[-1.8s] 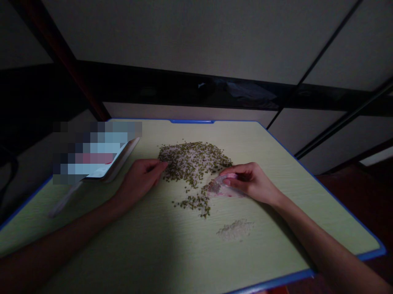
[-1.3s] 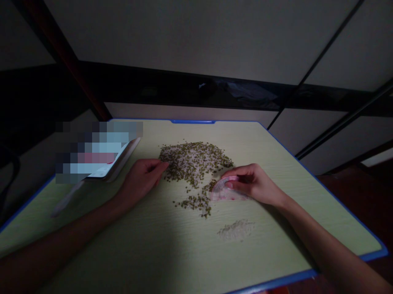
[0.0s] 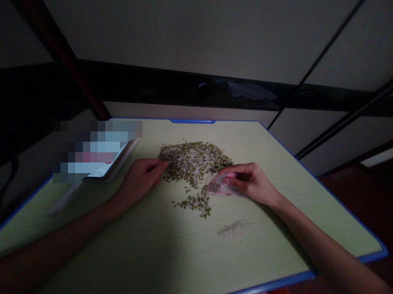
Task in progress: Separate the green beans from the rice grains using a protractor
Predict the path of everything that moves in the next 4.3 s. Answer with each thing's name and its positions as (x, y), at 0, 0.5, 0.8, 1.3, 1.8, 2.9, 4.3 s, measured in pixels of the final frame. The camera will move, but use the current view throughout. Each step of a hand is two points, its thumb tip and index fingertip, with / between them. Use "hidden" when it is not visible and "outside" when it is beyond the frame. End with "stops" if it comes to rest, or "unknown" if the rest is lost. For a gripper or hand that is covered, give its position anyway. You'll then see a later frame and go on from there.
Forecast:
right hand: (223, 182)/(216, 178) (226, 186)/(219, 183) (225, 185)/(218, 182) (224, 188)/(217, 184) (222, 190)/(215, 185) (227, 181)/(221, 178) (226, 188)/(218, 185)

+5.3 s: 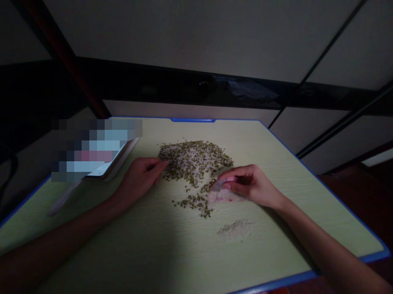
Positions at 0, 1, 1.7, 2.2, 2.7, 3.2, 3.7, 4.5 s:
clear pink plastic protractor: (223, 192) (222, 187) (217, 185) (223, 191) (223, 191) (221, 186) (224, 191) (233, 196)

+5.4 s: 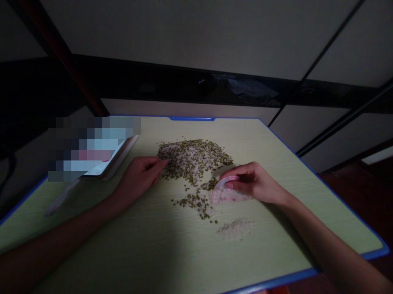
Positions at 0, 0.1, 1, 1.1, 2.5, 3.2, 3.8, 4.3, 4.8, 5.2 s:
clear pink plastic protractor: (227, 191) (226, 192) (225, 188) (225, 189) (225, 191) (224, 200) (230, 190) (226, 193) (225, 190) (224, 187)

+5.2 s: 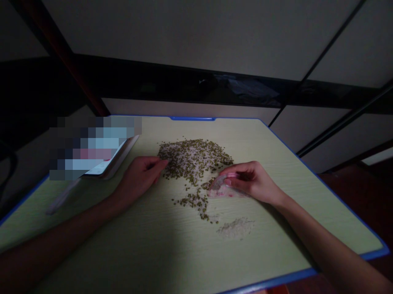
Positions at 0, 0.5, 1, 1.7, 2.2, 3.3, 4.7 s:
clear pink plastic protractor: (225, 187) (225, 187) (223, 189) (226, 198) (225, 200) (226, 190) (225, 189)
right hand: (225, 184)/(219, 180) (224, 184)/(218, 180) (223, 186)/(215, 182) (224, 192)/(218, 188) (223, 193)/(216, 190) (225, 186)/(218, 182) (225, 187)/(219, 182)

